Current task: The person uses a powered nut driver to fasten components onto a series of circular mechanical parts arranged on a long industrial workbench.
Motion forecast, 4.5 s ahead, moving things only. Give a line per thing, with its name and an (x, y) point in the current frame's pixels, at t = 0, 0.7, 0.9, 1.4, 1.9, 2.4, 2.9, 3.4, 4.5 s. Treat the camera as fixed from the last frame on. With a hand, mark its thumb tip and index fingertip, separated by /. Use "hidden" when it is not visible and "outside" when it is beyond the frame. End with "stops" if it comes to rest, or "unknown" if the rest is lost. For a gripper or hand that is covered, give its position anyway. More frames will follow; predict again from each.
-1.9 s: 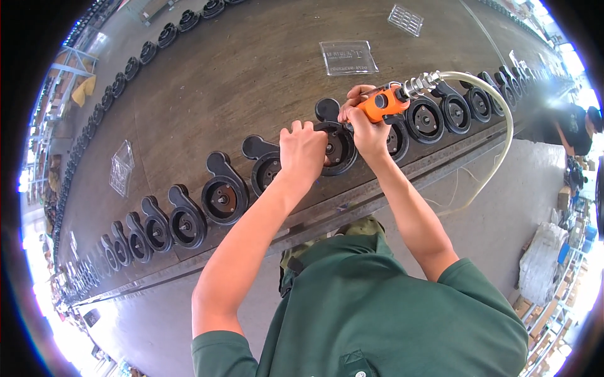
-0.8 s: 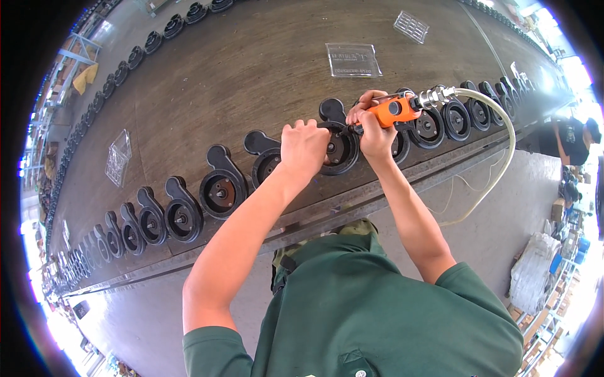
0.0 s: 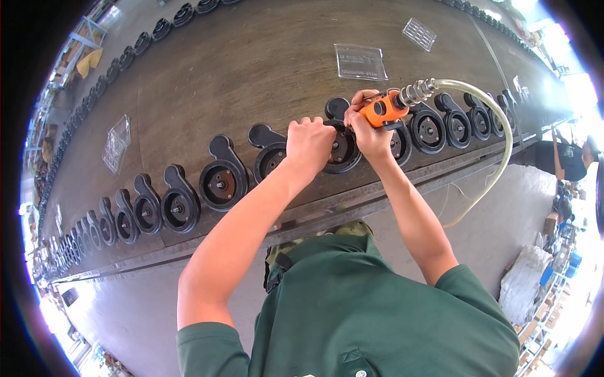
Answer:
orange pneumatic nut driver: (384, 108) (389, 106) (396, 135) (392, 139) (378, 136) (382, 132) (367, 110) (365, 110) (347, 111)
left hand: (324, 156)/(321, 142) (324, 150)/(322, 141) (324, 146)/(322, 139) (324, 148)/(324, 139) (326, 148)/(328, 135) (340, 171)/(335, 175) (334, 154)/(331, 158) (334, 153)/(334, 164) (331, 152)/(332, 156)
right hand: (349, 112)/(356, 101) (352, 110)/(357, 99) (360, 136)/(364, 122) (355, 141)/(361, 129) (344, 142)/(347, 131) (348, 138)/(348, 124) (334, 119)/(333, 104) (328, 119)/(329, 104) (316, 124)/(317, 115)

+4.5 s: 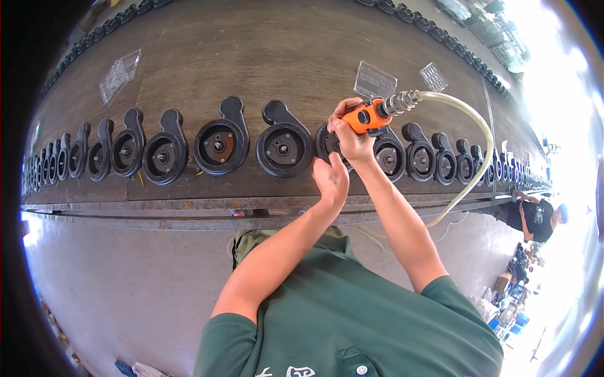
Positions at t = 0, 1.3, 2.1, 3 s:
orange pneumatic nut driver: (367, 117) (373, 125) (405, 122) (390, 121)
right hand: (335, 119)/(339, 111) (341, 119)/(344, 108) (377, 118)/(380, 107) (360, 120)/(368, 111)

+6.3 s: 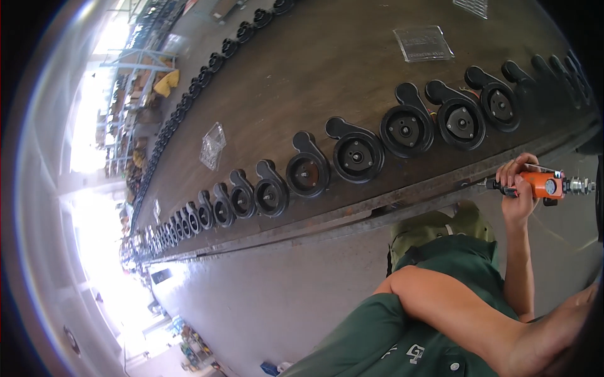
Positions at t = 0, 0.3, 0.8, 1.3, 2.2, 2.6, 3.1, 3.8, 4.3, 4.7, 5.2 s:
orange pneumatic nut driver: (541, 185) (557, 132) (557, 126) (554, 145) (525, 94) (495, 86) (482, 65) (473, 67) (467, 67) stops
right hand: (517, 178)/(518, 160) (535, 131)/(532, 114) (536, 128)/(532, 111) (532, 142)/(533, 126) (500, 99)/(495, 82) (470, 98)/(466, 84) (459, 81)/(455, 67) (452, 84)/(449, 73) (449, 88)/(446, 77) stops

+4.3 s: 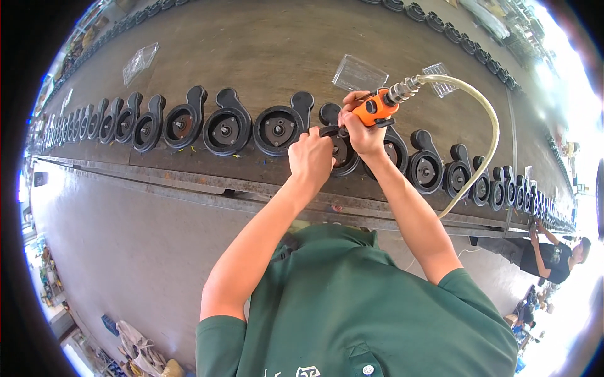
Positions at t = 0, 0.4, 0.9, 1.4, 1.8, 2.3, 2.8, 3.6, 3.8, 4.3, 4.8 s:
orange pneumatic nut driver: (375, 107) (370, 105) (370, 105) (390, 134) (385, 139) (387, 143) (370, 120) (364, 118) (362, 119) (360, 124) (358, 124)
right hand: (344, 114)/(347, 105) (341, 113)/(345, 105) (344, 112)/(344, 101) (356, 138)/(361, 126) (351, 142)/(356, 131) (351, 143)/(353, 128) (337, 125)/(337, 111) (332, 126)/(331, 112) (330, 128)/(330, 114) (327, 130)/(328, 116) (326, 130)/(326, 119)

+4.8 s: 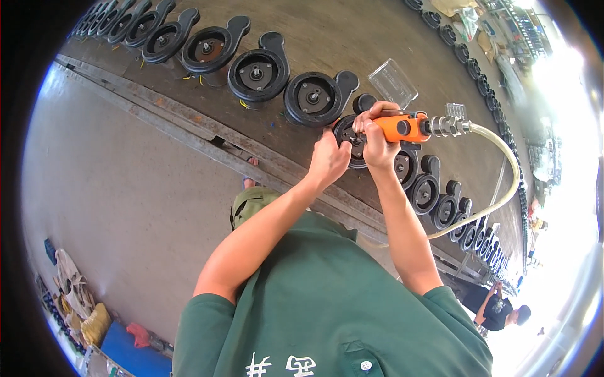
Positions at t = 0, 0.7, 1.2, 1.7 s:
orange pneumatic nut driver: (401, 128) (391, 122) (418, 156) (411, 163)
right hand: (367, 120)/(372, 110) (356, 117)/(365, 108) (390, 145)/(398, 132) (382, 150)/(390, 140)

